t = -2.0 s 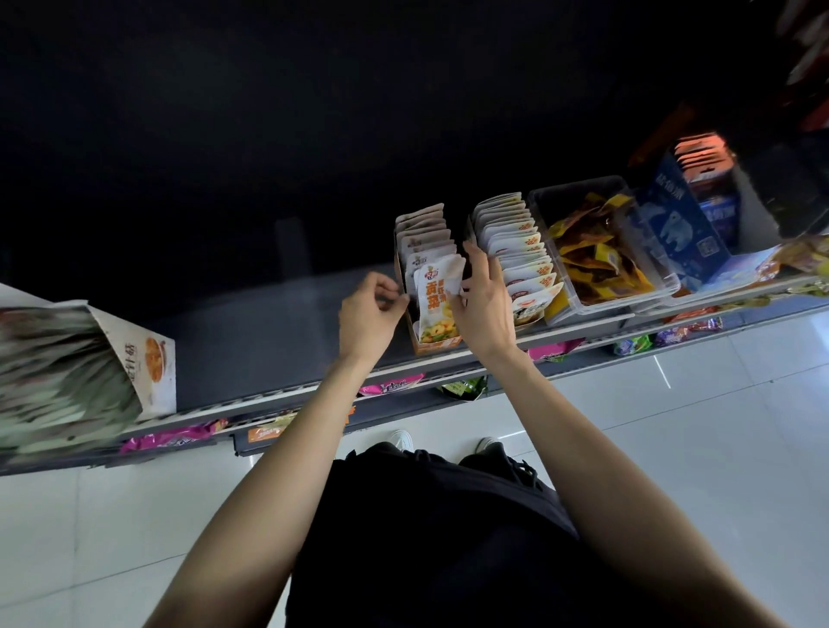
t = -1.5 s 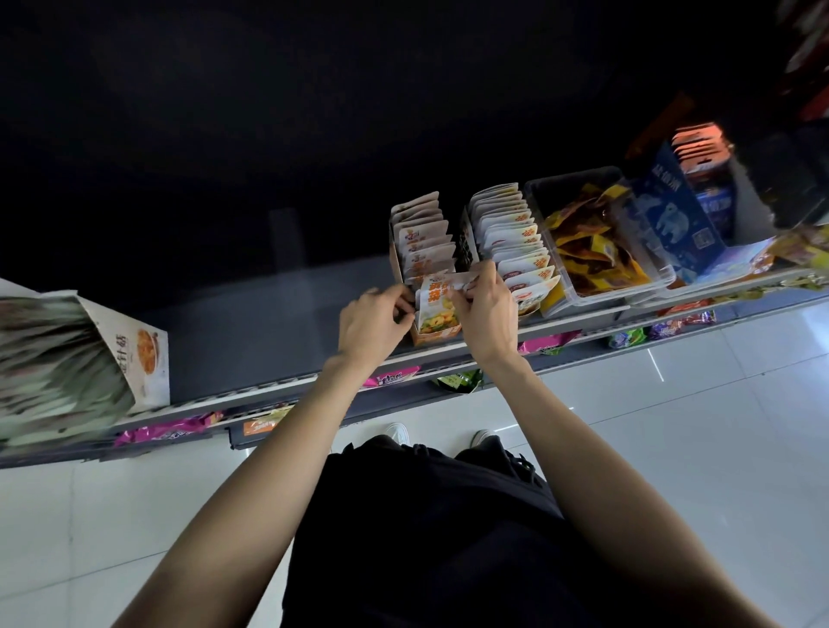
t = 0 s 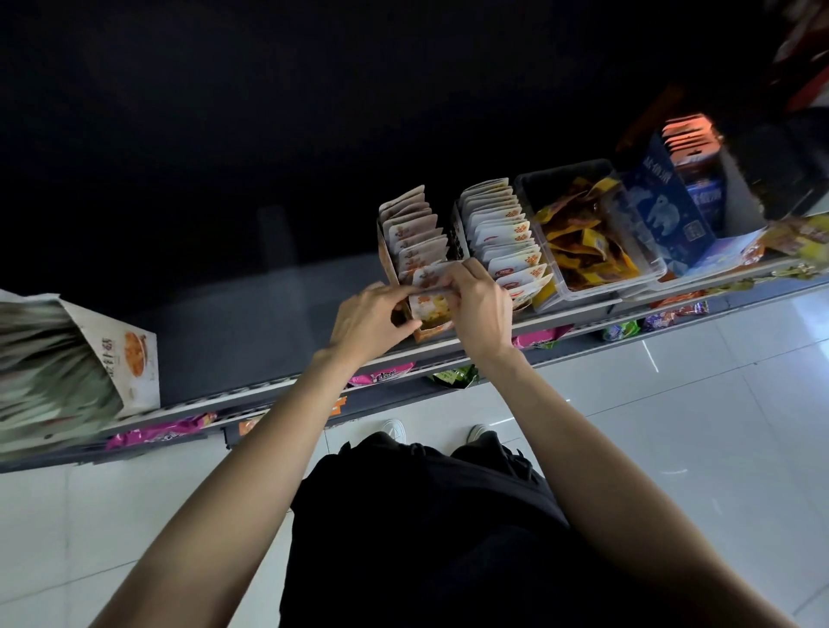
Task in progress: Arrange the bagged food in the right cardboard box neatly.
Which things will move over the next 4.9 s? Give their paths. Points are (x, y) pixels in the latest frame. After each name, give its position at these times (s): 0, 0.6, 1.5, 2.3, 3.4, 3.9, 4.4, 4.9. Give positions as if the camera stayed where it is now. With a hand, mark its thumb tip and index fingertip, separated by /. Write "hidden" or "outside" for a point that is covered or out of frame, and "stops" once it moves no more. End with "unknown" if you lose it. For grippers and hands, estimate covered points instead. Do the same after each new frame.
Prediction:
white and orange snack packets: (418, 256) (418, 261) (412, 264) (414, 257) (410, 278) (413, 260) (407, 253) (408, 252)
left hand: (419, 313)/(418, 286) (407, 279)/(402, 260) (386, 265)/(385, 266) (406, 268)/(378, 208) (383, 225)/(379, 209) (412, 251)/(403, 192) (410, 267)/(386, 224) (408, 255)/(387, 206)
right hand: (457, 292)/(447, 282) (447, 290)/(460, 255) (438, 251)/(447, 243) (424, 270)/(435, 209) (423, 266)/(436, 207) (419, 283)/(443, 237) (424, 258)/(432, 215) (417, 257)/(428, 199)

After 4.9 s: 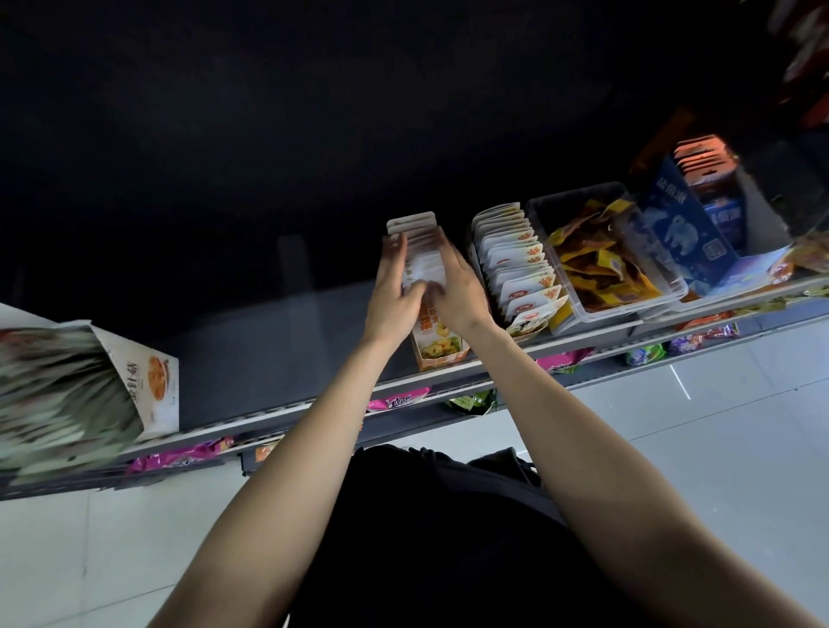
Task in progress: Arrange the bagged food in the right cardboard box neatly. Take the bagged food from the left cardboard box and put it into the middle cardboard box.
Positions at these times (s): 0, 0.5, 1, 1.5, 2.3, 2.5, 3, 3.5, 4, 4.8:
white and orange snack packets: (422, 276) (425, 286) (425, 282) (435, 281) (447, 277) stops
box of pale green packets with red labels: (78, 395) (78, 395) (78, 395) (78, 395) (78, 395) (78, 395) (52, 400) (74, 385) (246, 330) (315, 332)
left hand: (421, 278)/(400, 232) (409, 285)/(376, 239) (418, 316)/(399, 270) (425, 311)/(407, 263) (391, 339)/(383, 307) (239, 404)/(229, 380) (51, 468)/outside (109, 457)/outside (237, 406)/(186, 365) (316, 383)/(263, 320)
right hand: (431, 280)/(441, 224) (445, 292)/(466, 247) (449, 315)/(455, 272) (455, 311)/(475, 270) (447, 337)/(436, 309) (349, 381)/(345, 377) (112, 392)/(129, 356) (133, 364)/(133, 340) (293, 329)/(282, 283) (317, 297)/(308, 257)

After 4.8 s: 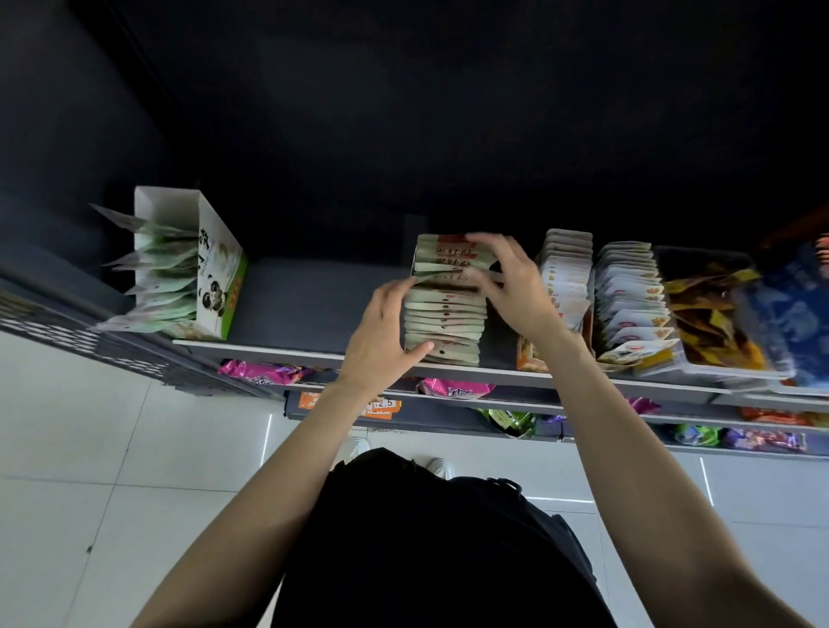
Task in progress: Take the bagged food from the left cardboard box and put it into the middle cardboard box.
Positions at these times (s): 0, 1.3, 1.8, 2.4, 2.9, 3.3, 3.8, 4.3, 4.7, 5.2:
left hand: (435, 341)/(411, 275) (447, 276)/(447, 247) (436, 325)/(456, 299) (443, 290)/(447, 278) (423, 341)/(440, 336) (423, 313)/(433, 303) (419, 328)/(424, 313) (425, 303)/(430, 300) (425, 311)/(419, 303) (435, 342)/(408, 306)
right hand: (466, 269)/(468, 234) (473, 272)/(463, 244) (474, 267)/(465, 242) (463, 302)/(462, 246) (466, 292)/(462, 247) (471, 285)/(469, 239) (454, 345)/(454, 317) (459, 326)/(474, 308) (458, 325)/(475, 307) (457, 341)/(478, 312)

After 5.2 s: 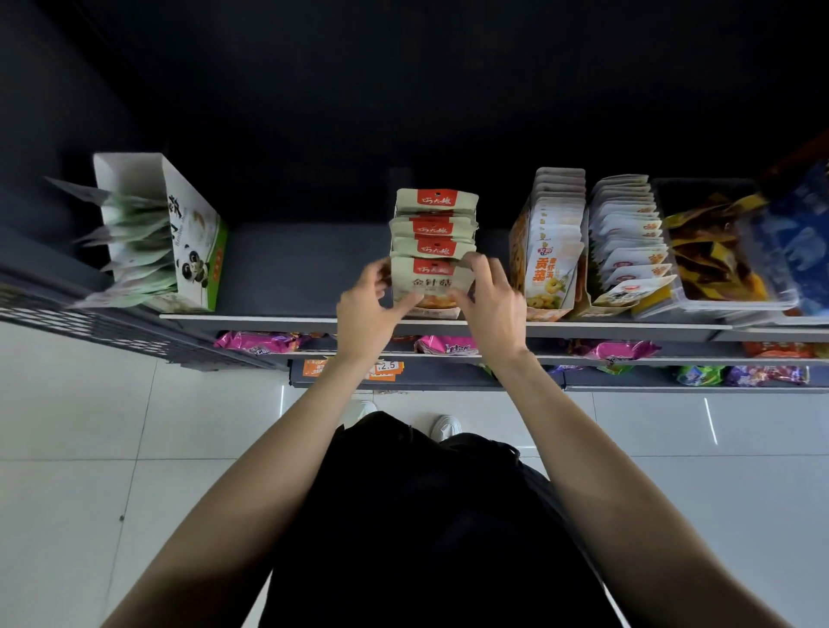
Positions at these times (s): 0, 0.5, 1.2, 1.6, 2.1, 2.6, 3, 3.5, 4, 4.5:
left hand: (422, 296)/(392, 262) (433, 297)/(412, 255) (419, 244)/(392, 238) (406, 242)/(399, 222) (405, 220)/(396, 217) (407, 243)/(410, 232) (411, 239)/(419, 233) (398, 214)/(400, 206) (453, 285)/(427, 217) (444, 303)/(436, 209)
right hand: (445, 294)/(465, 262) (444, 293)/(476, 252) (450, 247)/(468, 249) (466, 251)/(465, 227) (464, 222)/(474, 232) (467, 233)/(464, 231) (476, 237)/(470, 241) (480, 217)/(481, 204) (477, 213)/(466, 213) (462, 195)/(449, 191)

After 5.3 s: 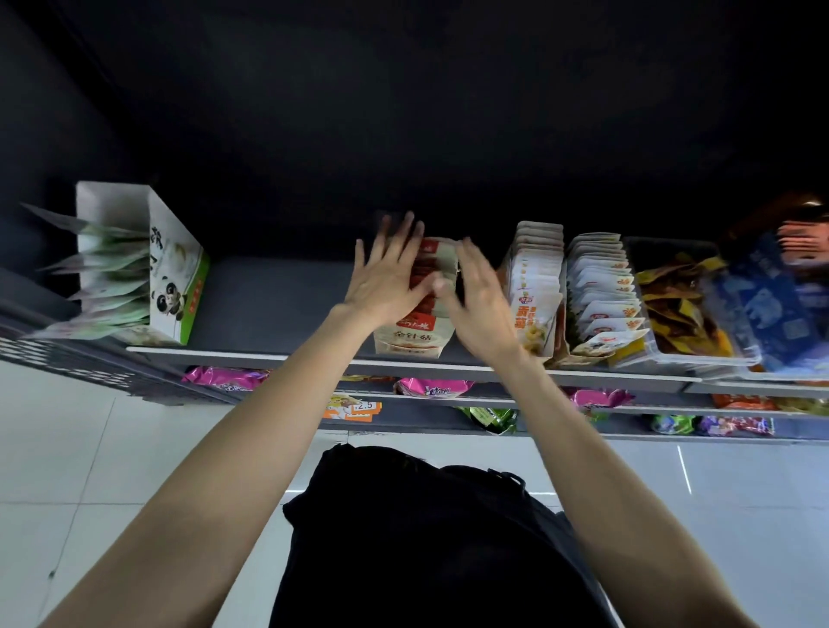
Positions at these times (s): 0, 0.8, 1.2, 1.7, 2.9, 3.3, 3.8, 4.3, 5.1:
left hand: (438, 272)/(418, 221) (399, 271)/(370, 257) (396, 289)/(385, 276) (393, 262)/(383, 264) (386, 263)/(374, 240) (407, 236)/(403, 240) (363, 251)/(357, 239) (406, 290)/(380, 268) (396, 280)/(369, 258)
right hand: (434, 282)/(457, 244) (427, 284)/(460, 240) (445, 271)/(449, 271) (451, 266)/(465, 267) (435, 267)/(454, 242) (435, 249)/(456, 247) (480, 232)/(471, 231) (439, 295)/(455, 267) (427, 311)/(445, 253)

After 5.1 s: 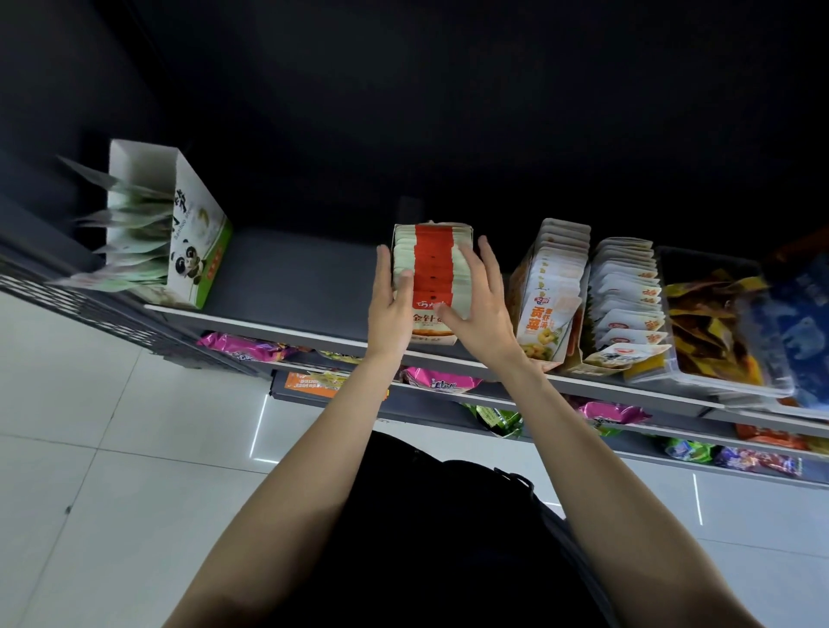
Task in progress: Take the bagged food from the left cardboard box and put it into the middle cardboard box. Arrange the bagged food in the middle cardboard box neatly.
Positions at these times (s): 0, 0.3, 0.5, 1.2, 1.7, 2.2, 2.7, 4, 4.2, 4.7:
left hand: (408, 265)/(384, 241) (431, 267)/(416, 235) (428, 261)/(406, 229) (400, 233)/(384, 220) (400, 224)/(403, 220) (394, 250)/(414, 245) (380, 260)/(377, 244) (163, 288)/(134, 263) (111, 302)/(44, 273) (99, 291)/(98, 279)
right hand: (437, 301)/(462, 243) (429, 288)/(456, 232) (429, 286)/(456, 234) (463, 236)/(478, 224) (462, 226)/(459, 227) (467, 265)/(471, 238) (479, 270)/(487, 252) (311, 316)/(306, 306) (199, 274)/(202, 267) (187, 233)/(201, 205)

